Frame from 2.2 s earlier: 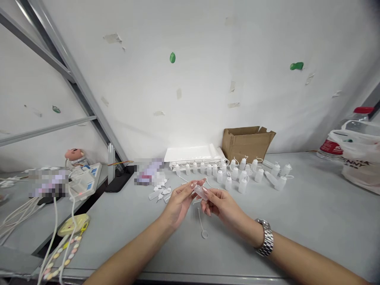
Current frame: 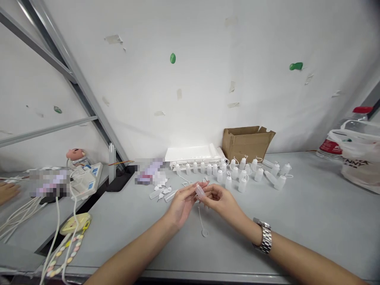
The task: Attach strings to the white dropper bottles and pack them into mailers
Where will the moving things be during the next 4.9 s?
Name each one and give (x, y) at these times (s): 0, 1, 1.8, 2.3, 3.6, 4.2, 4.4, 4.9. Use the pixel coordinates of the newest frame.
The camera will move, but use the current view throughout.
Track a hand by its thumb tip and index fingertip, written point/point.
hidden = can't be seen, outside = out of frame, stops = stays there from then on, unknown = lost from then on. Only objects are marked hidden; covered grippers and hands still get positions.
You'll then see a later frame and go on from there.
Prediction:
white tether string with ring: (197, 194) (202, 186) (197, 172) (194, 173) (187, 180) (186, 178) (190, 175) (187, 189)
white nozzle cap: hidden hidden hidden (172, 188) (193, 187) (192, 185) (192, 185) (194, 188)
left hand: (198, 185)/(204, 184) (198, 184)/(205, 184) (168, 186)/(163, 186) (173, 188)/(175, 189) (193, 186)/(191, 182) (193, 186)/(190, 182) (193, 186)/(191, 180) (197, 191)/(195, 182)
right hand: (198, 196)/(199, 194) (201, 194)/(204, 199) (206, 189)/(202, 196) (205, 191)/(201, 199) (199, 199)/(203, 198) (201, 195)/(202, 195) (203, 191)/(203, 199) (205, 191)/(205, 197)

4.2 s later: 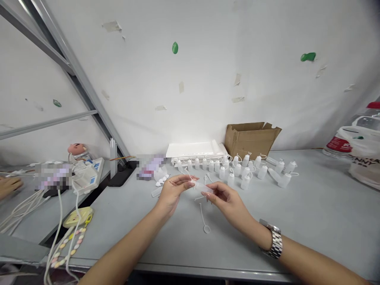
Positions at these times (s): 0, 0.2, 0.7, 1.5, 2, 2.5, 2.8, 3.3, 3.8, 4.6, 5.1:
translucent dropper bottle: (202, 188) (201, 186) (203, 188) (204, 189) (204, 187) (203, 187) (204, 189) (205, 188) (206, 187) (205, 193) (206, 194)
white tether string with ring: (188, 175) (192, 171) (189, 185) (185, 189) (200, 176) (201, 177) (194, 196) (194, 196) (191, 196) (194, 197) (187, 197)
white nozzle cap: (194, 182) (193, 182) (196, 185) (195, 186) (195, 184) (194, 183) (196, 184) (197, 184) (197, 182) (198, 191) (197, 190)
left hand: (195, 183)/(192, 179) (195, 183)/(193, 177) (199, 188)/(197, 179) (199, 189)/(196, 179) (199, 187)/(196, 178) (197, 186)/(196, 179) (198, 189)/(199, 182) (199, 186)/(197, 198) (200, 190)/(198, 197) (196, 185)/(196, 197) (195, 186)/(195, 196)
right hand: (204, 192)/(204, 192) (205, 188)/(205, 196) (208, 188)/(208, 194) (210, 197)/(206, 188) (206, 188)/(204, 188) (204, 187)/(201, 194) (207, 185)/(204, 199) (206, 189)/(206, 192) (208, 190)/(208, 190) (206, 193)/(208, 203) (207, 201)/(204, 193)

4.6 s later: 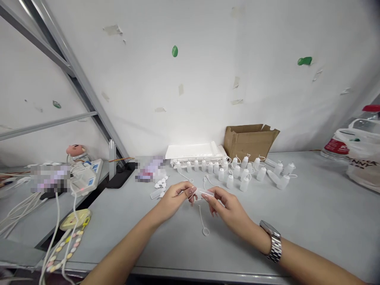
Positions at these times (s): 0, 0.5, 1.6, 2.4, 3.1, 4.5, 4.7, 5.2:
white tether string with ring: (193, 199) (186, 198) (187, 182) stops
left hand: (195, 186)/(195, 198) (194, 187)/(194, 198) (184, 174)/(187, 174) (187, 178)/(187, 184) (186, 174)/(187, 179) (188, 178)/(185, 186) stops
right hand: (205, 194)/(207, 205) (205, 203)/(203, 195) (205, 190)/(204, 209) (206, 189)/(204, 210) (205, 187)/(204, 208) (202, 191)/(201, 208) stops

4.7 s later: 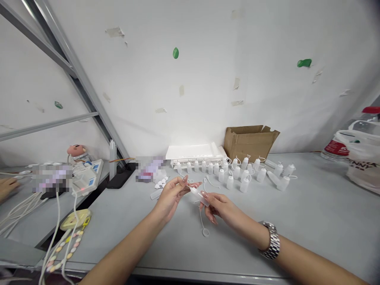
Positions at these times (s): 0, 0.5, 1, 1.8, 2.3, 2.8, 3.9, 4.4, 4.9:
translucent dropper bottle: (199, 196) (199, 196) (199, 196) (200, 191) (199, 192) (192, 179) (198, 173) stops
white tether string with ring: (186, 183) (188, 184) (189, 184) (193, 180) (194, 182) (189, 170) (197, 165) stops
white nozzle cap: (193, 191) (193, 191) (194, 192) (196, 186) (195, 188) (190, 174) (198, 168) stops
translucent dropper bottle: hidden hidden hidden hidden hidden hidden (161, 175) (160, 176) (198, 185)
left hand: (189, 178)/(185, 187) (189, 178)/(186, 187) (190, 179)/(186, 189) (183, 172)/(191, 176) (202, 192)/(202, 188) (196, 176)/(197, 173) (155, 174)/(151, 172) (162, 178)/(158, 178) (202, 188)/(203, 184)
right hand: (202, 192)/(201, 209) (202, 191)/(201, 209) (202, 192)/(201, 209) (204, 189)/(201, 203) (200, 193)/(201, 203) (203, 195)/(202, 189) (204, 200)/(200, 196) (203, 201)/(199, 197) (203, 196)/(199, 186)

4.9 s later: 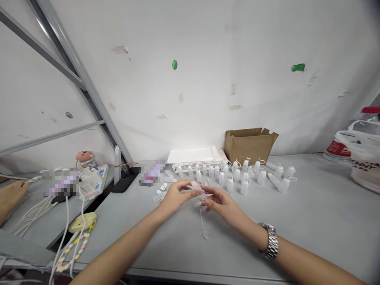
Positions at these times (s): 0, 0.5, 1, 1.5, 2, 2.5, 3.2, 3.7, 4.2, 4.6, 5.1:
translucent dropper bottle: (197, 188) (214, 180) (215, 180) (212, 181) (211, 183) (203, 193) (204, 195) (204, 194) (203, 193) stops
white tether string with ring: (199, 203) (199, 203) (205, 200) (198, 201) (192, 198) (194, 198) (193, 192) (193, 190) (195, 189) (196, 188) (192, 194)
left hand: (202, 190)/(202, 187) (204, 198)/(202, 192) (205, 198)/(211, 195) (202, 197)/(204, 197) (199, 188)/(200, 188) (196, 182)/(202, 185) (200, 186)/(204, 187) (200, 186)/(208, 189) (199, 186)/(205, 187) stops
right hand: (202, 198)/(199, 189) (215, 183)/(212, 187) (215, 183)/(211, 184) (213, 184)/(211, 189) (212, 185)/(209, 189) (202, 196)/(205, 201) (205, 204)/(204, 196) (206, 190)/(209, 203) (202, 195)/(204, 200) (206, 189)/(207, 201) (202, 193)/(206, 205)

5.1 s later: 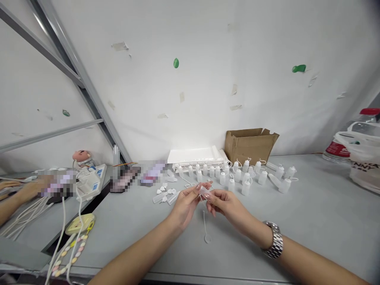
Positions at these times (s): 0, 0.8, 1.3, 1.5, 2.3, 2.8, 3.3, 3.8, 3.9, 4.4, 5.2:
white tether string with ring: (198, 196) (207, 203) (209, 184) (210, 186) (198, 190) (197, 191) (196, 195) (196, 207) (196, 206) (195, 207) (203, 189)
white nozzle cap: hidden hidden hidden hidden (182, 188) (185, 190) (184, 181) (194, 192) stops
left hand: (202, 184)/(208, 187) (202, 187)/(210, 196) (203, 186)/(211, 189) (203, 185)/(211, 187) (182, 190)/(182, 190) (188, 191)/(186, 190) (187, 181)/(186, 179) (196, 195)/(196, 186) (195, 193)/(195, 185) (195, 190)/(195, 185) (197, 191)/(197, 188)

